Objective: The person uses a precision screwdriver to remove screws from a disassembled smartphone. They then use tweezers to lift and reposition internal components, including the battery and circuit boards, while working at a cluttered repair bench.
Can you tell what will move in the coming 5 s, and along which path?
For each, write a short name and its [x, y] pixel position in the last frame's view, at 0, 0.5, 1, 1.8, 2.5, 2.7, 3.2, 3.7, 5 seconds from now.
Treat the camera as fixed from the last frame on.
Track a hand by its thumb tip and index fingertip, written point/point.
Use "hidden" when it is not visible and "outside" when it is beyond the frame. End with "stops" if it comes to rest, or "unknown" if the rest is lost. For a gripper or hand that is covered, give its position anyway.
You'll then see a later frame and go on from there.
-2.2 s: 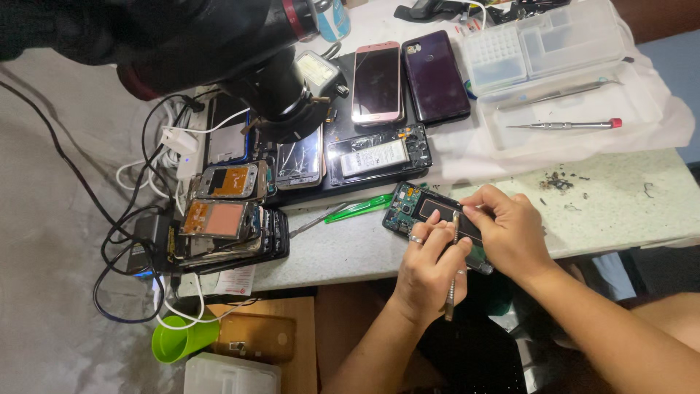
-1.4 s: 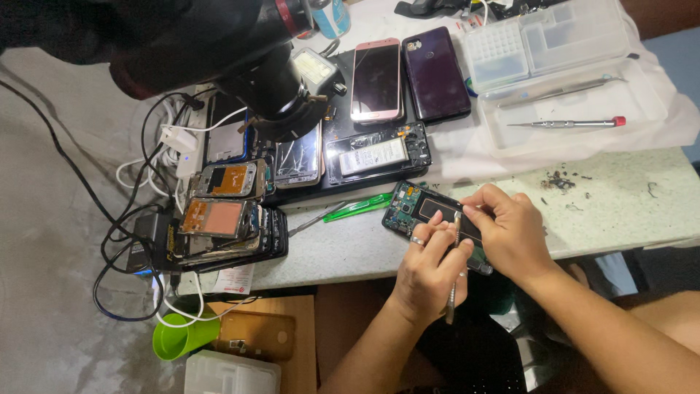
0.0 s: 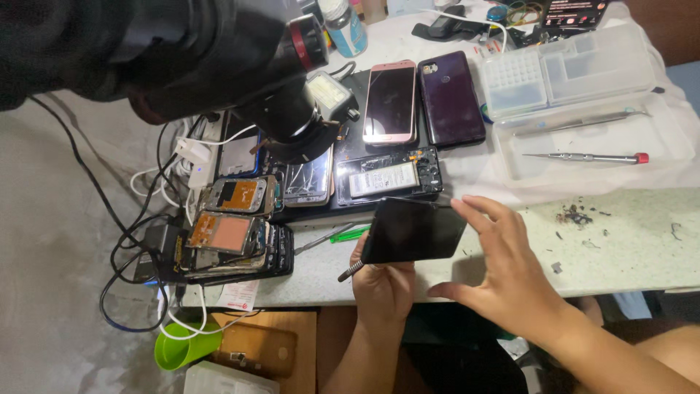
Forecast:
disassembled black smartphone with exposed circuit board: [413, 230] [427, 229] [444, 259] [476, 254] [463, 251] [465, 252] [469, 254] [474, 252] [464, 253]
slim metal precision blade tool: [366, 260] [381, 256] [400, 275] [464, 303] [479, 299] [480, 298] [481, 303] [495, 302] [473, 305]
left hand: [382, 251]/[380, 232] [395, 244]/[407, 220] [427, 267]/[429, 253] [480, 285]/[489, 271] [486, 282]/[482, 260] [485, 285]/[482, 258] [492, 292]/[486, 267] [501, 284]/[497, 263] [483, 289]/[483, 272]
right hand: [437, 291]/[458, 202] [435, 267]/[454, 197] [451, 269]/[477, 209] [518, 226]/[483, 229] [500, 300]/[502, 212] [503, 299]/[512, 217] [507, 297]/[522, 229] [510, 298]/[530, 246] [498, 297]/[522, 242]

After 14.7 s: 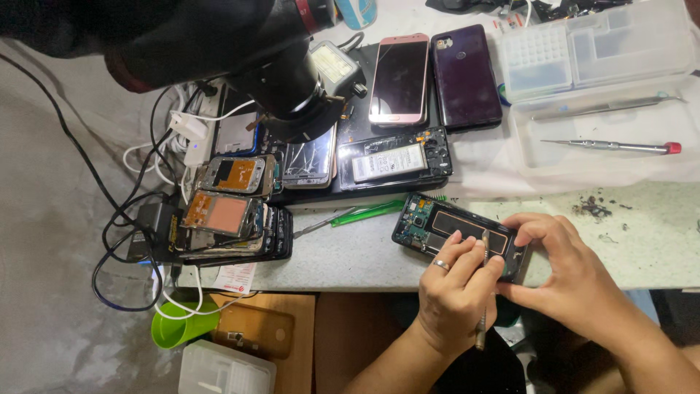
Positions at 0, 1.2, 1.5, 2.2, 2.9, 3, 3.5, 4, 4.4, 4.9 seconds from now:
right hand: [502, 287]/[524, 241] [498, 285]/[517, 245] [497, 286]/[517, 235] [497, 289]/[517, 244] [495, 287]/[516, 236] [495, 289]/[516, 237] [496, 287]/[518, 238] [498, 284]/[515, 232] [499, 285]/[516, 237] [507, 290]/[510, 226]

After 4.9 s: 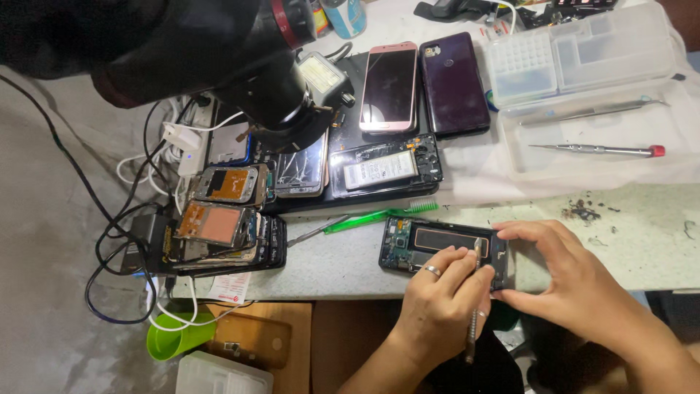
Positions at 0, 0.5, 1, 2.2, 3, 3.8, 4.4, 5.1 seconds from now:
disassembled black smartphone with exposed circuit board: [444, 251] [441, 248] [440, 245] [439, 245] [439, 242] [449, 225] [434, 218] [455, 207]
slim metal precision blade tool: [474, 301] [464, 292] [463, 289] [475, 293] [459, 295] [370, 270] [375, 279] [449, 283]
left hand: [485, 291]/[487, 267] [476, 275]/[474, 262] [473, 276]/[473, 262] [487, 287]/[485, 264] [476, 284]/[471, 276] [391, 253]/[381, 244] [398, 262]/[395, 254] [472, 279]/[468, 272]
right hand: [501, 294]/[502, 231] [494, 289]/[506, 239] [489, 285]/[506, 222] [495, 285]/[515, 240] [487, 281]/[511, 233] [492, 244]/[490, 197] [495, 210]/[523, 176] [469, 212]/[461, 186]

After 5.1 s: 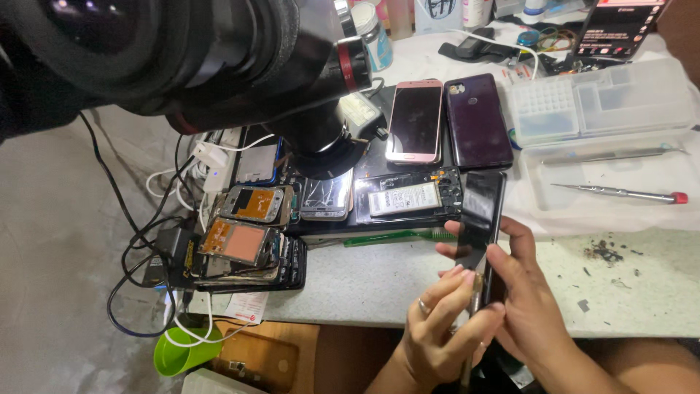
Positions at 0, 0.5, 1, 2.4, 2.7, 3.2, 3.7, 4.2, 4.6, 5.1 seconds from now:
disassembled black smartphone with exposed circuit board: [479, 241] [492, 266] [482, 277] [492, 280] [488, 279] [488, 277] [494, 274] [498, 282] stops
slim metal precision blade tool: [474, 317] [415, 266] [421, 265] [425, 284] [424, 280] [427, 283] [442, 291] [435, 285] stops
left hand: [497, 315]/[494, 308] [446, 258]/[432, 238] [460, 270]/[449, 247] [470, 291]/[456, 274] [465, 288]/[454, 271] [465, 288]/[461, 276] [475, 291]/[463, 277] [471, 283]/[458, 275] [471, 288]/[458, 282] [473, 288]/[462, 281]
right hand: [493, 247]/[485, 219] [494, 272]/[481, 252] [488, 298]/[475, 279] [488, 302]/[479, 290] [487, 304]/[481, 296] [484, 301]/[482, 296] [496, 302]/[499, 291] [509, 309]/[501, 292] [505, 314]/[491, 296] [509, 313]/[493, 297]

